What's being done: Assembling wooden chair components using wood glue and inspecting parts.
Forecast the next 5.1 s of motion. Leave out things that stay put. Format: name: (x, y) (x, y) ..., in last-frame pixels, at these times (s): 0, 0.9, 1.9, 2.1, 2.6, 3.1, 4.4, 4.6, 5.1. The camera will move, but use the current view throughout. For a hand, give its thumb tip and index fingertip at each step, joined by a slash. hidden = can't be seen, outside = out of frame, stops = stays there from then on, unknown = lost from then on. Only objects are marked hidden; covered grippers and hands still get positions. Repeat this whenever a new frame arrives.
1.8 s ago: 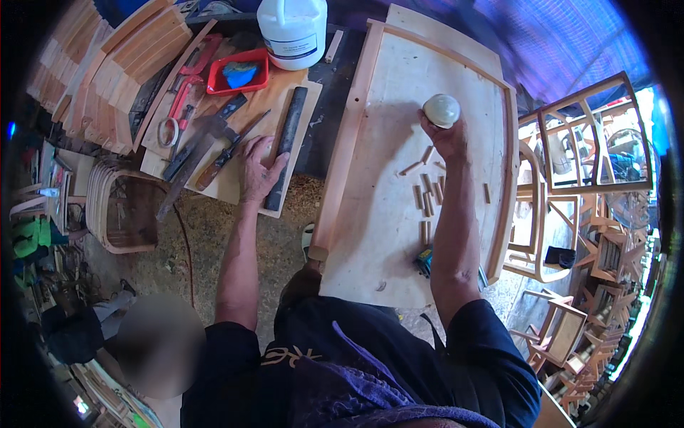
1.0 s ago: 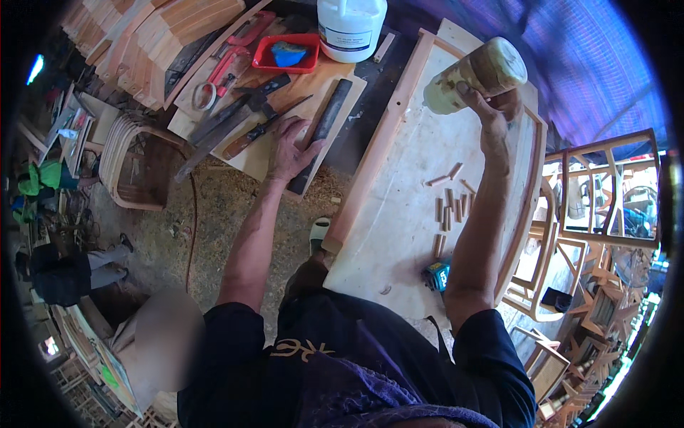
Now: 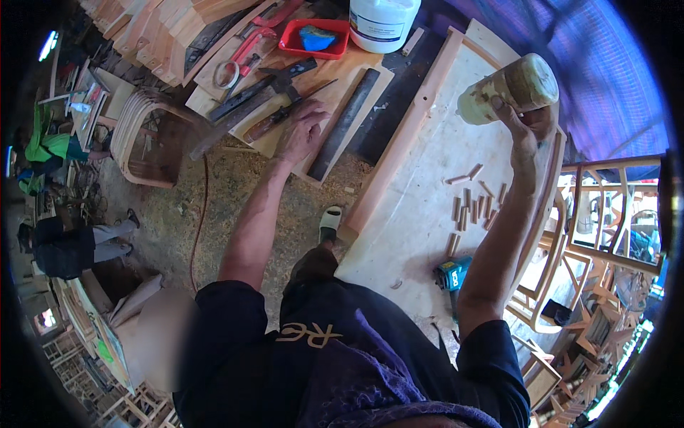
plastic glue squeeze bottle: (508, 91) (496, 95) (463, 61) (462, 61) (452, 64) (460, 57) (455, 65) stops
left hand: (315, 125)/(326, 115) (327, 116)/(329, 103) (346, 106)/(338, 86) stops
right hand: (496, 100)/(519, 79) (485, 106)/(506, 82) (454, 63)/(471, 47) (450, 60)/(468, 46) (440, 71)/(458, 52) (446, 67)/(466, 46) (442, 72)/(460, 55) (448, 65)/(465, 46) (449, 61)/(463, 47)

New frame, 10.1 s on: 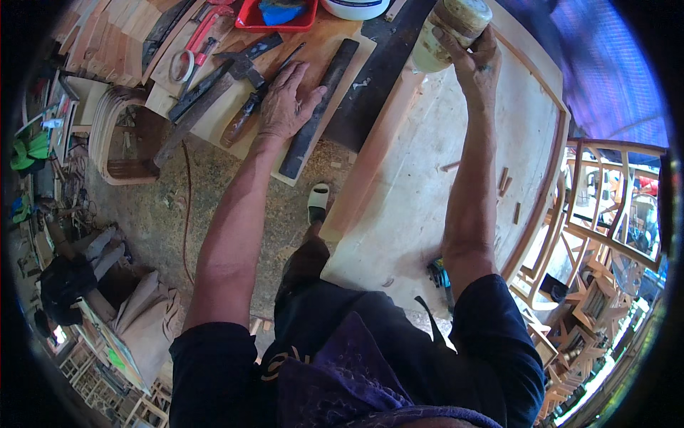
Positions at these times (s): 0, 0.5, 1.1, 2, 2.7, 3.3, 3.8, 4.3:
plastic glue squeeze bottle: (451, 33) (447, 30) (525, 101) (546, 208) (558, 234) (561, 244) (557, 239) (564, 236)
short wooden dowel: (451, 166) (451, 166) (451, 166) (414, 70) (415, 64) (407, 66) (405, 66) (398, 64)
left hand: (323, 90)/(304, 64) (322, 90)/(304, 62) (321, 86)/(306, 61) (411, 61)/(406, 62) (417, 57)/(413, 56) (412, 59)/(405, 57) (408, 58)/(401, 58) (402, 60)/(396, 57)
right hand: (439, 34)/(458, 19) (437, 30)/(455, 15) (543, 105)/(542, 96) (563, 225)/(558, 207) (570, 248)/(565, 231) (572, 260)/(569, 244) (569, 253)/(565, 239) (575, 250)/(574, 238)

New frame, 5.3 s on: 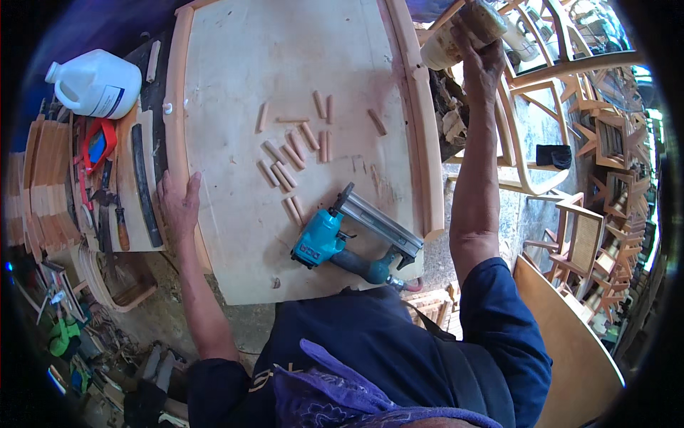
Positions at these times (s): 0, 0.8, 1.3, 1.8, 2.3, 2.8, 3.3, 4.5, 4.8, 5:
plastic glue squeeze bottle: (462, 35) (458, 33) (457, 34) (457, 32) (461, 31) (457, 32) (463, 38) (502, 133) (505, 135) (504, 130)
short wooden dowel: (262, 118) (262, 118) (262, 118) (262, 118) (262, 118) (262, 118) (262, 118) (419, 65) stops
right hand: (456, 35)/(474, 24) (455, 31)/(471, 20) (452, 32)/(467, 21) (448, 31)/(468, 19) (452, 29)/(472, 17) (447, 32)/(468, 20) (461, 41)/(478, 25) (525, 138)/(514, 126) (526, 140)/(516, 128) (524, 133)/(513, 121)

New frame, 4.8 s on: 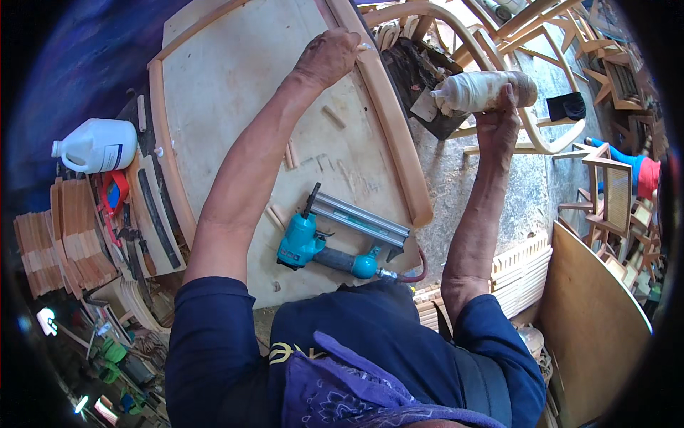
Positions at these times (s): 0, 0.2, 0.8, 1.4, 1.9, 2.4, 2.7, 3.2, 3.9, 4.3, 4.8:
plastic glue squeeze bottle: (486, 92) (482, 86) (481, 80) (462, 42) outside outside outside outside (126, 127) (126, 128) (154, 100)
left hand: (356, 46)/(352, 46) (366, 38)/(360, 36) (369, 42)/(365, 40) (306, 40)/(298, 26) (226, 170)/(211, 158) (227, 171)/(214, 162) (225, 171)/(213, 162) (239, 167)/(223, 156) (237, 171)/(224, 163) (240, 170)/(231, 163) (237, 171)/(231, 164)
right hand: (510, 91)/(498, 80) (505, 83)/(493, 74) (503, 77)/(491, 68) (480, 38)/(473, 31) outside outside outside outside (134, 112)/(139, 87) (133, 117)/(136, 92) (166, 77)/(173, 68)

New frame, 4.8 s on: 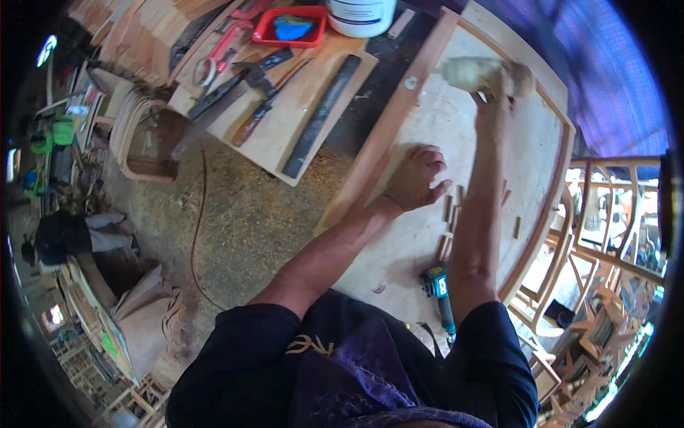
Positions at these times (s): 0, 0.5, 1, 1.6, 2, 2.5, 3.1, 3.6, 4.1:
plastic glue squeeze bottle: (486, 76) (483, 131) (469, 174) (434, 181) (437, 179) (447, 183) stops
cross-shaped wooden chair base: hidden hidden hidden hidden hidden (97, 18) (53, 74) (99, 76) (51, 157)
left hand: (449, 186)/(445, 172) (444, 184)/(441, 171) (443, 167)/(447, 158) (374, 159)/(372, 133) (163, 105)/(177, 98) (109, 46)/(135, 51) (124, 59)/(135, 56) (131, 119)/(141, 115) (104, 144)/(125, 114)
right hand: (502, 78)/(499, 72) (508, 126)/(495, 116) (494, 161)/(487, 150) (439, 166)/(458, 136) (444, 170)/(462, 143) (427, 127)/(438, 109) (150, 47)/(168, 46) (163, 24)/(171, 17) (137, 69)/(152, 44)

